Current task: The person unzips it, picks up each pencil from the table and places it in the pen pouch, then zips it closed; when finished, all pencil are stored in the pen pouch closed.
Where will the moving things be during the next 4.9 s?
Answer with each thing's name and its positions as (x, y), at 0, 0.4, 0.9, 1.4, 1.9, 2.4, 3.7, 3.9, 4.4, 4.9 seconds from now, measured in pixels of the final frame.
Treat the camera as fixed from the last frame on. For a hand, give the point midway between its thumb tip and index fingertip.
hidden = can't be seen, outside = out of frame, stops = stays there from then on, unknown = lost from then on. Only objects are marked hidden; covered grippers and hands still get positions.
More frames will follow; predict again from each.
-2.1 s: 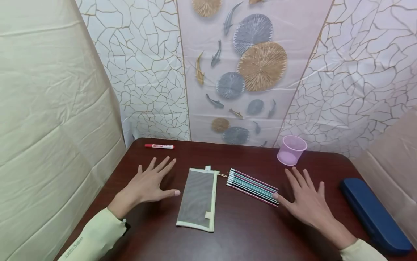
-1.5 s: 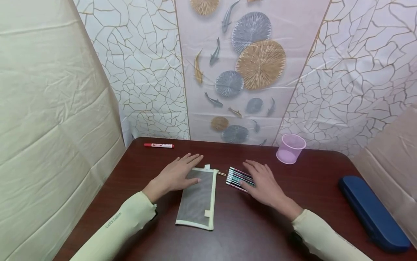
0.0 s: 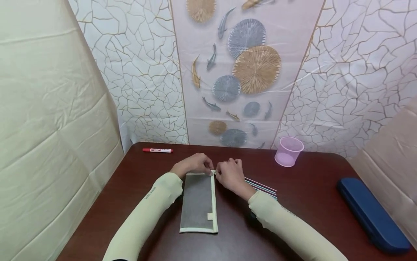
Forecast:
mesh zipper pen pouch: (199, 202) (199, 200) (199, 187) (197, 183) (201, 183) (206, 187) (216, 189) (216, 190) (213, 190) (208, 194)
left hand: (216, 173) (214, 167) (214, 157) (211, 154) (215, 153) (213, 152) (227, 188) (226, 188) (213, 182) (191, 183)
right hand: (223, 174) (221, 170) (221, 179) (225, 200) (223, 203) (226, 201) (225, 188) (224, 188) (228, 193) (237, 197)

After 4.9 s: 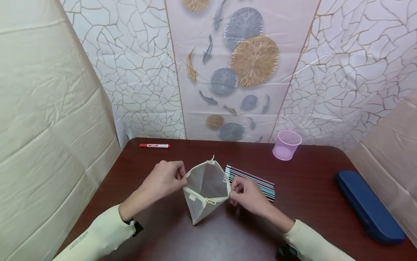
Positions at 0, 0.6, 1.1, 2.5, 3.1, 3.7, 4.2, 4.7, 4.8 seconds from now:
mesh zipper pen pouch: (206, 190) (209, 203) (204, 206) (204, 206) (205, 205) (206, 204) stops
pink striped pencil: (250, 175) (250, 175) (250, 175) (252, 173) (250, 165) (229, 168) (215, 182) (213, 186) (212, 187)
left hand: (188, 179) (205, 190) (207, 191) (212, 189) (211, 188) (213, 186) stops
right hand: (234, 193) (227, 194) (246, 167) (254, 172) (251, 165) (233, 163) (219, 184) (217, 189) (217, 189)

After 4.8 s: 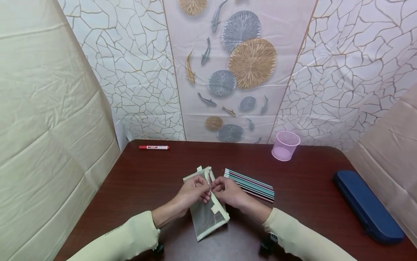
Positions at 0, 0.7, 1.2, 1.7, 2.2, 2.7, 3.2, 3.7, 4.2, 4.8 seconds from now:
teal striped pencil: (250, 178) (250, 178) (250, 178) (250, 178) (250, 178) (250, 178) (250, 177) (251, 174) (236, 166) (218, 178)
right hand: (216, 190) (229, 173) (247, 164) (248, 174) (248, 174) (248, 174) (248, 174) (247, 170) (236, 160) (222, 169)

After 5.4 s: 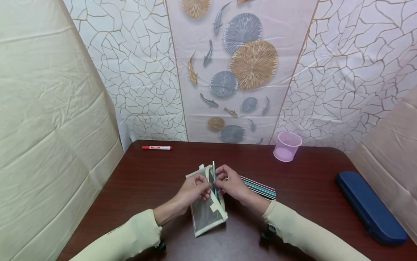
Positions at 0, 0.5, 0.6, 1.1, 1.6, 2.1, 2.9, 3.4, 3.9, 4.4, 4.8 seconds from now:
pink striped pencil: (251, 181) (251, 181) (251, 181) (251, 181) (251, 181) (251, 181) (251, 181) (253, 178) (253, 177) (251, 176) (244, 167)
right hand: (219, 177) (217, 180) (216, 179) (227, 170) (250, 162) (254, 171) (252, 177) (252, 176) (251, 175) (250, 174) (243, 163)

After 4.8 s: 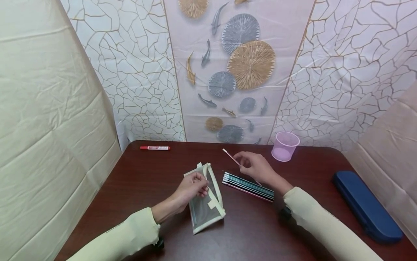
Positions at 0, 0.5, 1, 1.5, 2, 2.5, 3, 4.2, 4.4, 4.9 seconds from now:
pink striped pencil: (242, 167) (231, 166) (219, 178) (214, 184) (211, 185) hidden hidden hidden hidden hidden
right hand: (241, 163) (234, 159) (223, 168) (218, 180) (215, 181) (222, 174) (240, 165) (246, 177) stops

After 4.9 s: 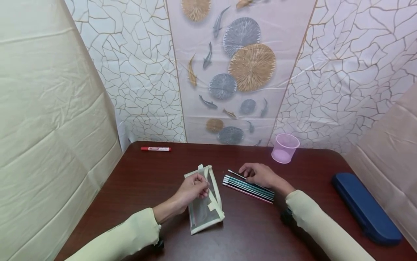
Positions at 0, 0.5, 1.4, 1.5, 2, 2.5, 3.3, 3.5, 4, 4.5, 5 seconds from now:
dark striped pencil: (250, 181) (251, 179) (229, 176) (225, 176) (217, 181) (213, 185) hidden hidden hidden hidden hidden
right hand: (247, 176) (247, 175) (232, 163) (230, 163) (221, 173) (217, 180) (229, 169) (234, 167) (246, 170) (247, 176) (246, 178)

